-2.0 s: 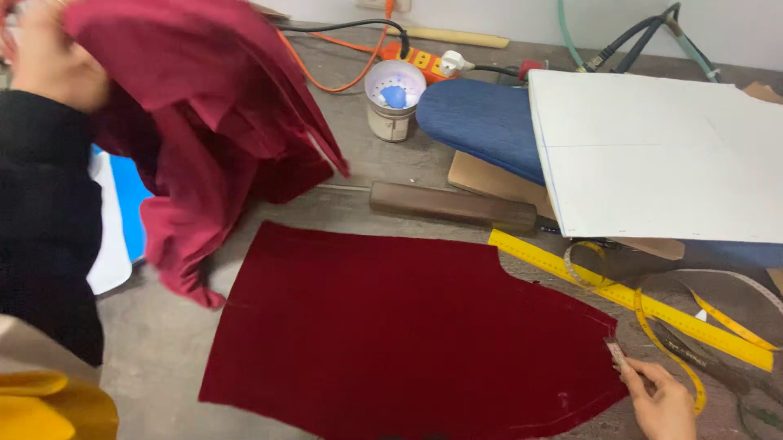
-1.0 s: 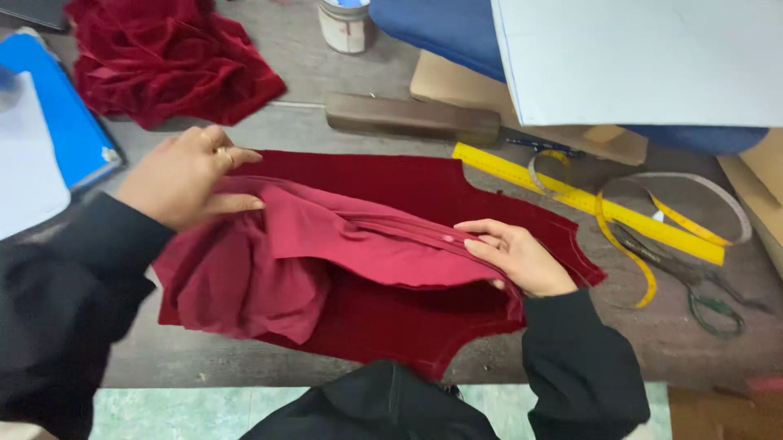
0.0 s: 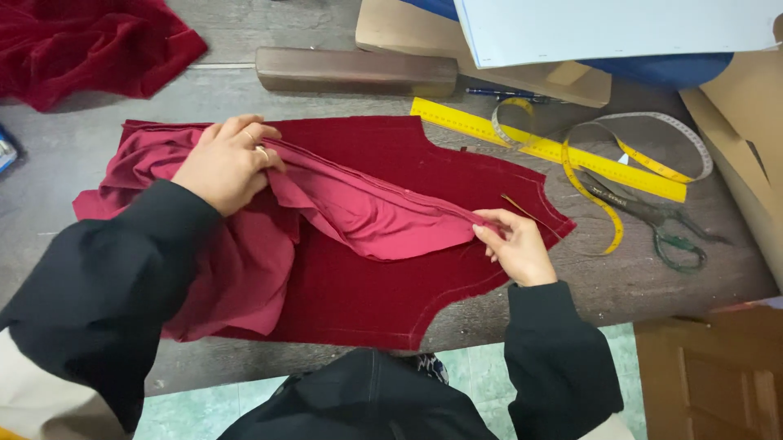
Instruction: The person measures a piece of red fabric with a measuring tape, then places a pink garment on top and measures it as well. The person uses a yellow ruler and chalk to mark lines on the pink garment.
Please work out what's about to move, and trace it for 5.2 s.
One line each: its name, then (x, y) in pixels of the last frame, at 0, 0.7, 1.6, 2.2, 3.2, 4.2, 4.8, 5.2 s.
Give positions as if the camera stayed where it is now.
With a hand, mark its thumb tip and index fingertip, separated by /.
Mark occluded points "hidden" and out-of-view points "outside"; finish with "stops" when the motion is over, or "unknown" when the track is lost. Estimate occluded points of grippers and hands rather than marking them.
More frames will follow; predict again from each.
pink garment with zipper: (281, 220) (270, 213) (271, 215) (271, 215) (269, 213) (265, 217) (268, 210) (262, 222)
left hand: (259, 178)/(273, 170) (217, 257)/(235, 245) (255, 282)/(258, 266) (256, 289)/(259, 266) (247, 278)/(247, 276) (250, 277)/(247, 269) (252, 249)/(245, 243) (239, 162)/(228, 162)
right hand: (477, 229)/(477, 213) (488, 208)/(483, 212) (543, 236)/(536, 238) (573, 218)/(569, 217) (484, 242)/(480, 240) (485, 238)/(477, 232) (479, 236)/(478, 212) (475, 215)/(472, 213)

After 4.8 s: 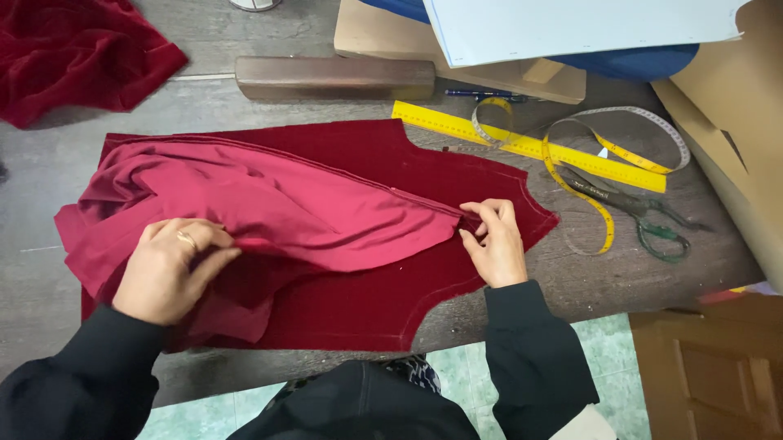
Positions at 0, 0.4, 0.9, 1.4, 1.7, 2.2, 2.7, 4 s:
pink garment with zipper: (251, 214) (245, 226) (241, 225) (258, 223) (263, 226) (262, 217) (244, 216) (261, 264)
left hand: (236, 254)/(229, 248) (220, 168)/(209, 168) (234, 164)/(229, 162) (219, 114)/(212, 128) (224, 134)/(219, 116) (251, 240)/(255, 228) (201, 179)/(198, 176) (214, 232)/(206, 178)
right hand: (465, 233)/(462, 208) (459, 212)/(456, 209) (315, 254)/(322, 219) (301, 318)/(296, 312) (361, 290)/(360, 288) (407, 245)/(393, 234) (438, 193)/(432, 193) (449, 232)/(449, 214)

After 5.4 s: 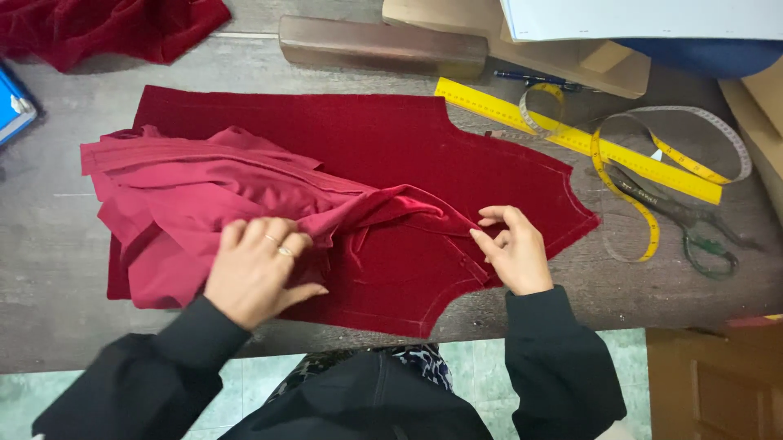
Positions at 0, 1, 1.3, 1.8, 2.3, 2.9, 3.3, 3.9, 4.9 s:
pink garment with zipper: (269, 202) (267, 183) (262, 157) (252, 99) (223, 55) (293, 155) (287, 144) (270, 156) (281, 171)
left hand: (311, 286)/(302, 245) (98, 175)/(114, 119) unknown
right hand: (478, 234)/(483, 216) (557, 186)/(563, 188) (580, 127)/(592, 134) (296, 188)/(365, 95) (519, 29)/(501, 20) (523, 180)/(513, 175) (553, 157)/(543, 156) (478, 254)/(472, 247) (488, 252)/(480, 242)

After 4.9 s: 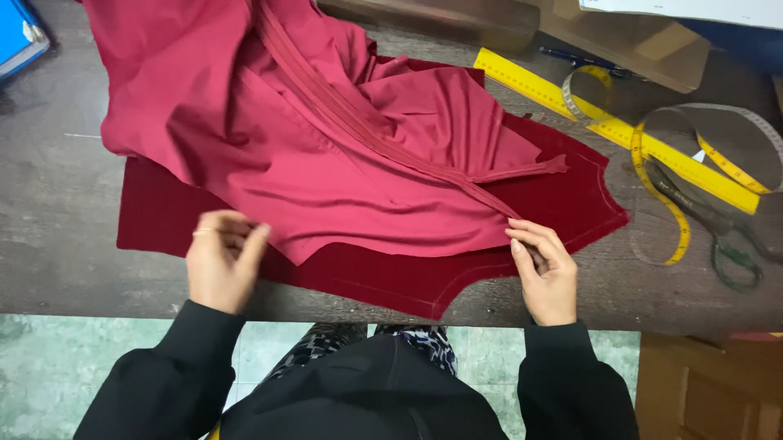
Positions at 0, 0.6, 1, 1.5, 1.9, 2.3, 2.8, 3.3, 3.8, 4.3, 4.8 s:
pink garment with zipper: (306, 134) (307, 130) (306, 135) (304, 141) (313, 144) (312, 145) (309, 147) (310, 150) (306, 150) (299, 148) (303, 135)
left hand: (266, 232)/(246, 227) (293, 256)/(284, 255) (297, 267)/(283, 263) (229, 186)/(195, 178) (213, 184)/(202, 185) (243, 202)/(230, 189) (258, 217)/(248, 191) (275, 250)/(273, 230) (263, 248)/(267, 235) (308, 254)/(320, 236) (333, 260)/(347, 241)
right hand: (514, 242)/(507, 231) (523, 246)/(515, 236) (533, 259)/(521, 251) (504, 231)/(512, 216) (506, 232)/(512, 215) (509, 241)/(517, 217) (509, 239)/(518, 223) (519, 245)/(527, 227) (519, 244)/(530, 225) (542, 242)/(525, 236) (589, 242)/(572, 233)

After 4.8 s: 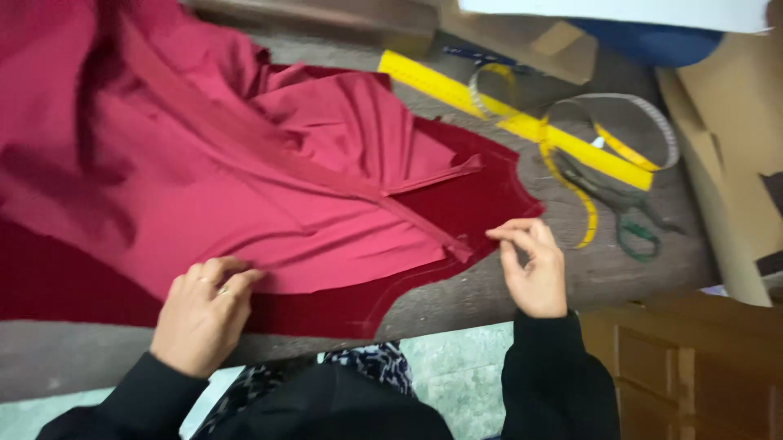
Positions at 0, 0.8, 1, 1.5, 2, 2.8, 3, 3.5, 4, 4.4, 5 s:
pink garment with zipper: (196, 159) (246, 181) stops
yellow and white measuring tape: (547, 152) (561, 140) (560, 145) (602, 141) (447, 189) (314, 225) stops
left hand: (248, 294)/(261, 272) (401, 236)/(408, 217) (447, 229)/(453, 211) (530, 197)/(528, 167) (351, 210)/(353, 203) (196, 296)/(195, 293) (201, 295)/(194, 294) (211, 291)/(196, 297) (211, 291)/(197, 296) (211, 295)/(196, 301) (210, 296)/(190, 298)
right hand: (506, 241)/(489, 234) (586, 158)/(581, 162) (546, 191)/(558, 194) (559, 198)/(551, 204) (464, 189)/(456, 185) (225, 286)/(227, 281) (226, 282)/(231, 281) (234, 273)/(236, 274) (232, 274)/(236, 275) (231, 276)/(235, 278) (229, 285)/(229, 281)

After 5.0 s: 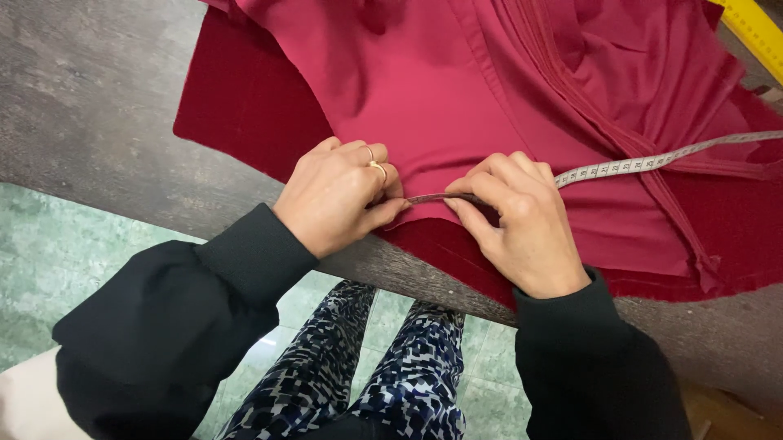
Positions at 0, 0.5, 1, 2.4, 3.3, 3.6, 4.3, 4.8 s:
yellow and white measuring tape: (593, 171) (600, 167) (610, 166) (613, 167) (625, 165) (639, 171) (642, 177) (643, 178)
left hand: (405, 205)/(383, 199) (409, 205)/(384, 196) (407, 201)/(384, 196) (408, 198)/(385, 198) (442, 191)/(420, 195) stops
right hand: (448, 200)/(450, 196) (450, 200)/(451, 201) (453, 201)/(453, 201) (455, 200)/(457, 201) (475, 210)/(481, 196) (499, 211)/(505, 211) (502, 221)/(506, 220) (504, 224)/(506, 222)

